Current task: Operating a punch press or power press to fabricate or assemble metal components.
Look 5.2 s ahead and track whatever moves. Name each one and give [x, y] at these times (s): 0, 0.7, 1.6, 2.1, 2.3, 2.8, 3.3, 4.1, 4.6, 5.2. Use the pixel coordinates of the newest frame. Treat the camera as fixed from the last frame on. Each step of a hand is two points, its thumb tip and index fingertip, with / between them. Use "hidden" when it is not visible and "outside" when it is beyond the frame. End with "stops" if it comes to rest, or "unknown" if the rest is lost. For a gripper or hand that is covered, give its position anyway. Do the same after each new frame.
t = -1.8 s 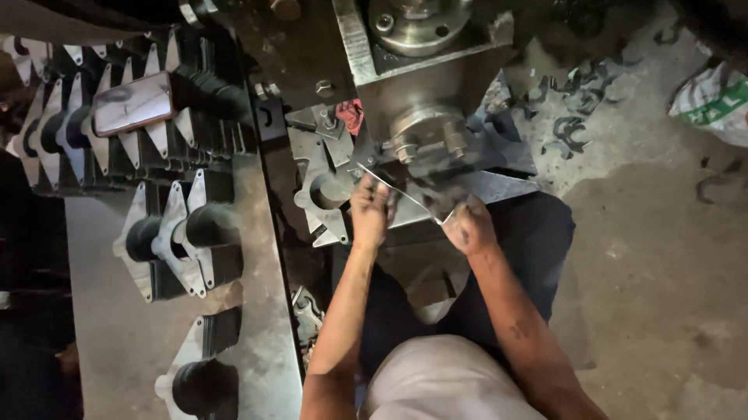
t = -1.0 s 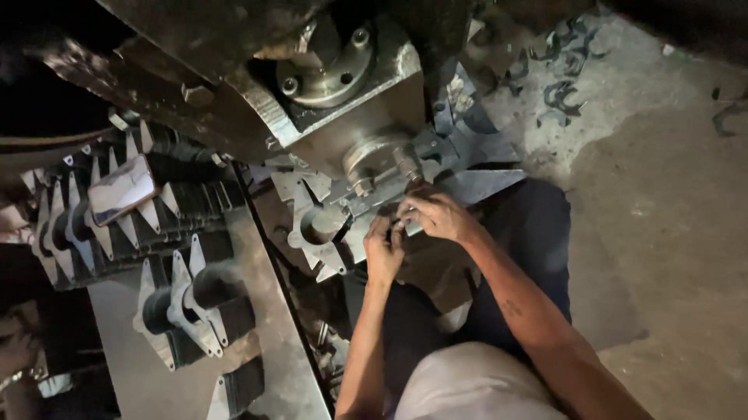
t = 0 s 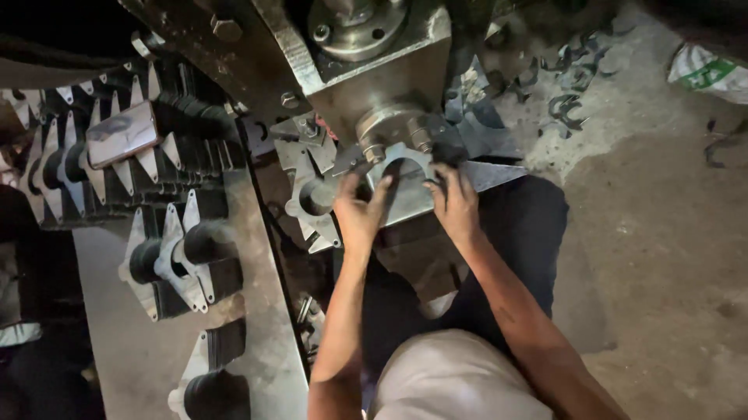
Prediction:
notched flat metal plate: [401, 160] [402, 172] [447, 151] hidden hidden hidden hidden hidden hidden hidden
notched flat metal plate: [302, 209] [302, 209] [301, 200] [327, 196] [394, 217] [382, 185] [404, 183] [418, 169] [414, 165] [421, 154]
left hand: [390, 184]/[374, 172] [376, 183]/[370, 186] [301, 200]/[288, 208] [310, 194]/[325, 217] [379, 201]/[380, 206] [384, 200]/[389, 207] [400, 197]/[393, 179] [399, 207]/[399, 205] [399, 206]/[397, 205] [393, 182]/[404, 157]
right hand: [429, 180]/[436, 165] [427, 168]/[430, 159] [440, 172]/[438, 167] [419, 214]/[429, 236] [413, 226]/[410, 230] [411, 196]/[412, 206] [434, 183]/[421, 190] [420, 200]/[412, 188] [420, 202]/[403, 186] [429, 182]/[435, 157]

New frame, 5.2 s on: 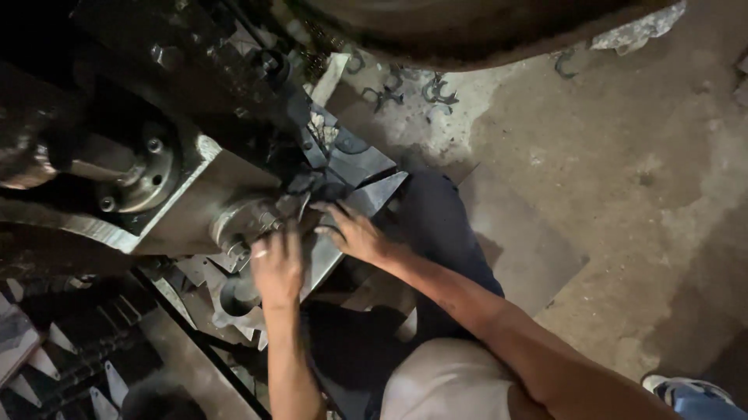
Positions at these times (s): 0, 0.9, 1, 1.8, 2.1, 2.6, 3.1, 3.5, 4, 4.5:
notched flat metal plate: [299, 212] [303, 241] [301, 238] [320, 190] hidden hidden hidden hidden hidden hidden
notched flat metal plate: [230, 315] [230, 315] [230, 315] [220, 321] [269, 293] [283, 265] [301, 269] [284, 251] [297, 244] [301, 239]
left hand: [291, 246]/[288, 220] [282, 260]/[273, 268] [283, 260]/[274, 268] [206, 322]/[208, 334] [254, 289]/[254, 298] [275, 268]/[287, 272] [304, 279]/[303, 279] [279, 269]/[264, 263] [290, 253]/[295, 261] [317, 273]/[315, 264]
right hand: [322, 231]/[316, 206] [324, 222]/[322, 215] [323, 222]/[321, 215] [322, 208]/[319, 205] [345, 207]/[360, 210] [316, 261]/[314, 267] [305, 257]/[303, 264] [306, 242]/[309, 241] [322, 286]/[314, 289] [322, 260]/[306, 256]

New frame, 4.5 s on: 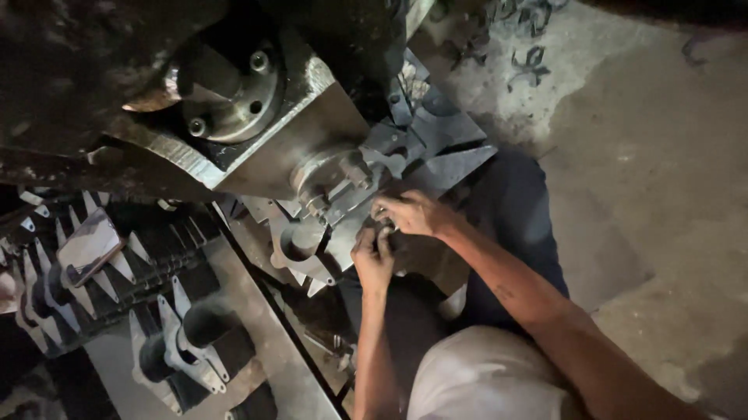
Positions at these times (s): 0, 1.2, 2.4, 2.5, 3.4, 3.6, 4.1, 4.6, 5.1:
notched flat metal plate: [376, 192] [386, 167] [382, 190] [383, 190] hidden hidden hidden hidden hidden
notched flat metal plate: [289, 255] [289, 255] [289, 255] [289, 255] [372, 233] [370, 213] [363, 207] [367, 196] [376, 212]
left hand: [383, 230]/[383, 221] [378, 200]/[380, 177] [359, 209]/[351, 212] [358, 208]/[351, 211] [352, 229]/[354, 236] [355, 209]/[355, 214] [380, 240]/[373, 237] [380, 222]/[356, 207] [370, 208]/[367, 199]
right hand: [391, 218]/[376, 211] [407, 184]/[405, 161] [406, 176]/[404, 166] [406, 176]/[402, 161] [413, 205]/[426, 210] [389, 217]/[388, 227] [388, 211]/[394, 225] [411, 200]/[395, 220] [408, 223]/[402, 226]

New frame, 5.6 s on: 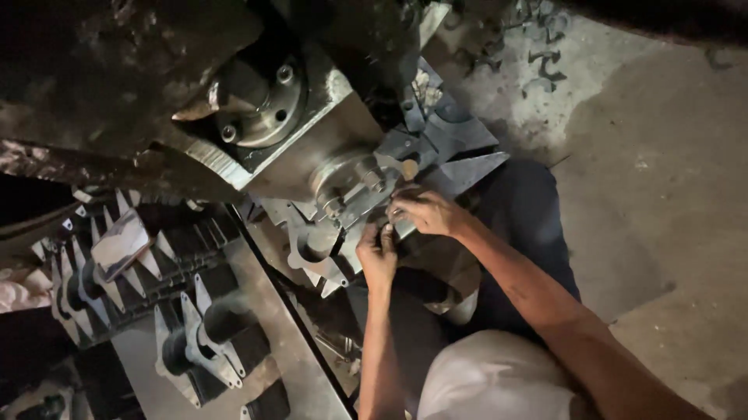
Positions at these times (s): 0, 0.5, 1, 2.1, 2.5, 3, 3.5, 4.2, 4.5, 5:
notched flat metal plate: [392, 190] [396, 187] [394, 173] [379, 190] [377, 190] [479, 109] hidden hidden hidden hidden
notched flat metal plate: [304, 255] [304, 255] [304, 255] [304, 255] [297, 248] [314, 254] [366, 217] [369, 215] [383, 206] [382, 202]
left hand: [387, 226]/[386, 230] [394, 228]/[387, 228] [386, 201]/[387, 177] [363, 212]/[353, 219] [325, 232]/[304, 230] [304, 244]/[301, 262] [347, 206]/[359, 219] [383, 243]/[372, 237] [380, 218]/[363, 202] [381, 222]/[384, 217]
right hand: [402, 215]/[394, 210] [393, 208]/[385, 188] [405, 199]/[409, 174] [405, 185]/[403, 177] [396, 187]/[402, 166] [470, 119]/[480, 121] [388, 218]/[384, 223] [393, 203]/[385, 220] [412, 198]/[406, 199] [400, 233]/[394, 234]

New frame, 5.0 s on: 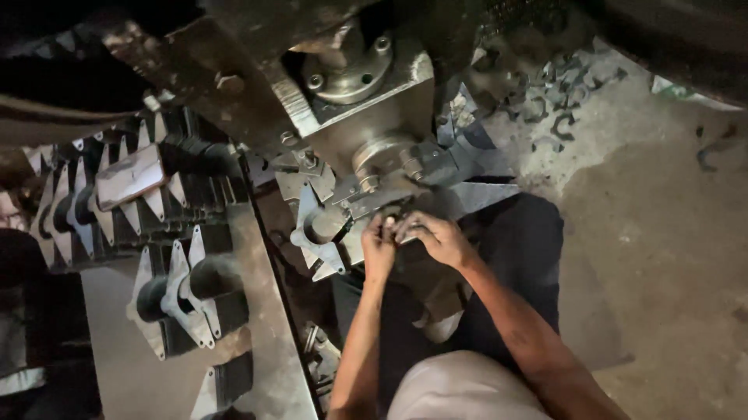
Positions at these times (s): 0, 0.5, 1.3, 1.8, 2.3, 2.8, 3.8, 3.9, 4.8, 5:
notched flat metal plate: [400, 196] [413, 194] [430, 183] [395, 189] [398, 189] [396, 189] hidden hidden hidden hidden
notched flat metal plate: [307, 238] [307, 238] [307, 238] [307, 238] [307, 238] [307, 238] [371, 216] [374, 213] [383, 199] [403, 199]
left hand: [392, 218]/[395, 213] [406, 230]/[405, 231] [418, 200]/[429, 172] [383, 219]/[365, 213] [379, 209]/[371, 212] [372, 208]/[363, 209] [373, 212]/[379, 217] [371, 205]/[377, 210] [396, 220]/[374, 207] [391, 209]/[387, 198]
right hand: [411, 228]/[406, 228] [414, 222]/[409, 214] [435, 202]/[440, 179] [426, 199]/[422, 184] [430, 190]/[428, 177] [421, 191]/[427, 181] [407, 227]/[401, 235] [406, 218]/[402, 225] [430, 195]/[415, 211] [434, 192]/[428, 197]

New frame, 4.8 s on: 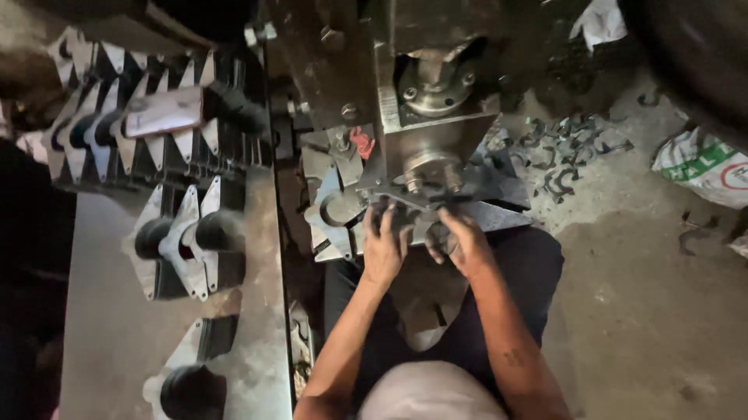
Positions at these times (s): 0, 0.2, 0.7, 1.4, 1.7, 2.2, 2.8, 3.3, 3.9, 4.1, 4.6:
notched flat metal plate: [407, 201] [419, 207] [428, 208] [425, 204] [440, 205] [429, 199] [420, 197] [415, 198] [416, 200] [417, 202] [454, 225]
notched flat metal plate: [321, 216] [321, 216] [321, 216] [321, 216] [321, 216] [321, 216] [321, 216] [321, 216] [321, 216] [321, 216] [320, 231]
left hand: [405, 228]/[388, 209] [400, 216]/[400, 204] [405, 233]/[408, 228] [411, 238]/[409, 235] [415, 247]/[424, 229] [413, 209]/[409, 201] [397, 222]/[387, 214] [395, 217]/[386, 209] [394, 215]/[387, 209] [393, 214]/[385, 210] [317, 224]/[304, 235]
right hand: [444, 211]/[426, 223] [444, 211]/[436, 215] [423, 228]/[418, 223] [424, 230]/[415, 219] [441, 210]/[465, 178] [441, 217]/[455, 199] [448, 213]/[452, 200] [450, 209]/[447, 198] [446, 209]/[447, 202] [444, 207]/[451, 199] [481, 213]/[477, 195]

